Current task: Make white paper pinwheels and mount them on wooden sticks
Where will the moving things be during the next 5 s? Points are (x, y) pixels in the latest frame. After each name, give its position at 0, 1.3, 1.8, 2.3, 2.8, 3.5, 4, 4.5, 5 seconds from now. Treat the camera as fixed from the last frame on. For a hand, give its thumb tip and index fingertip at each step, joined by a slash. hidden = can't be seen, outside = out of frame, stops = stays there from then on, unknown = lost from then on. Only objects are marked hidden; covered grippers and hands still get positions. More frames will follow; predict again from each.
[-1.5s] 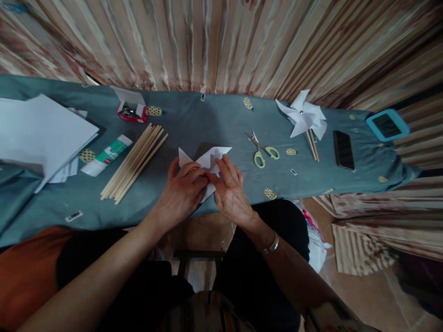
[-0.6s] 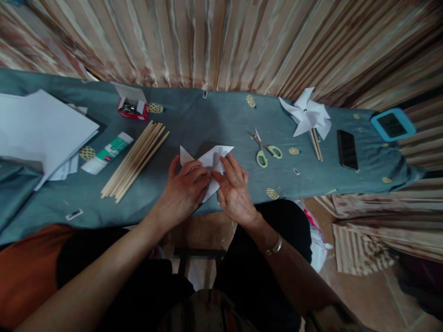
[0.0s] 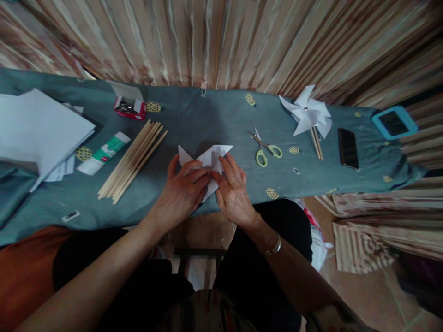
left hand: (206, 185)/(213, 182) (203, 186)/(211, 186) (204, 187)/(212, 187) (205, 187)/(214, 185) (206, 187)/(214, 187) (205, 186)/(213, 186) (192, 171)/(195, 157) (197, 171)/(200, 175) (204, 175)/(198, 167)

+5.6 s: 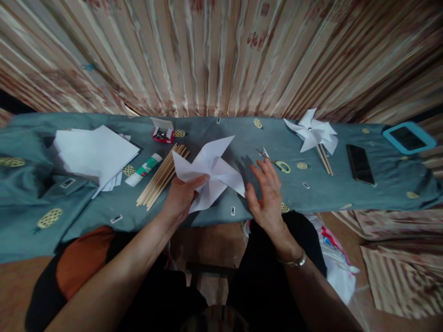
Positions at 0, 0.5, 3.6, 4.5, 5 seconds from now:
white paper pinwheel: (210, 175) (210, 178) (100, 125) (183, 153) (192, 156)
left hand: (214, 177)/(207, 172) (210, 178)/(205, 175) (106, 128)/(85, 113) (186, 155)/(177, 150) (194, 157)/(184, 154)
right hand: (250, 186)/(251, 165) (252, 174)/(253, 167) unknown

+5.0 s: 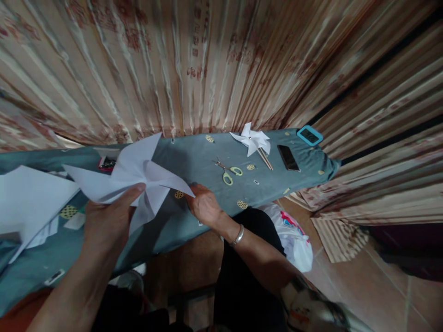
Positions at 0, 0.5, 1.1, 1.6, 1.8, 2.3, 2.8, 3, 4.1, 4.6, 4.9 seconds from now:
white paper pinwheel: (145, 183) (155, 174) (174, 189) (174, 193) stops
left hand: (147, 184)/(137, 183) (158, 173)/(151, 171) (173, 191)/(166, 188) (176, 193)/(172, 187) (176, 194)/(173, 188) (175, 195)/(172, 189) (175, 197)/(173, 190) (174, 197)/(172, 190) (173, 200)/(172, 195) (173, 201)/(175, 199) (174, 200)/(177, 198)
right hand: (185, 198)/(184, 199) (186, 207)/(182, 207) (188, 202)/(180, 204) (184, 198)/(176, 199) stops

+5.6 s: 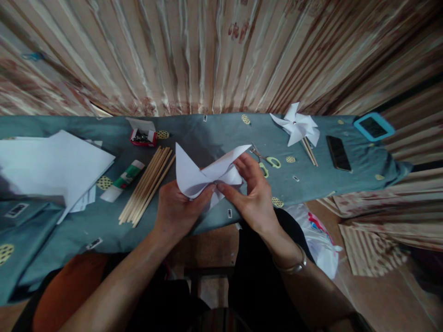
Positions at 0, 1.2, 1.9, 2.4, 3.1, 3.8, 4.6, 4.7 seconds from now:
right hand: (218, 184)/(235, 153) (217, 187)/(232, 155) (217, 186)/(230, 160) (217, 184)/(228, 160) (218, 185)/(224, 160) (215, 184)/(221, 164) (214, 184)/(220, 169) (214, 184)/(220, 169)

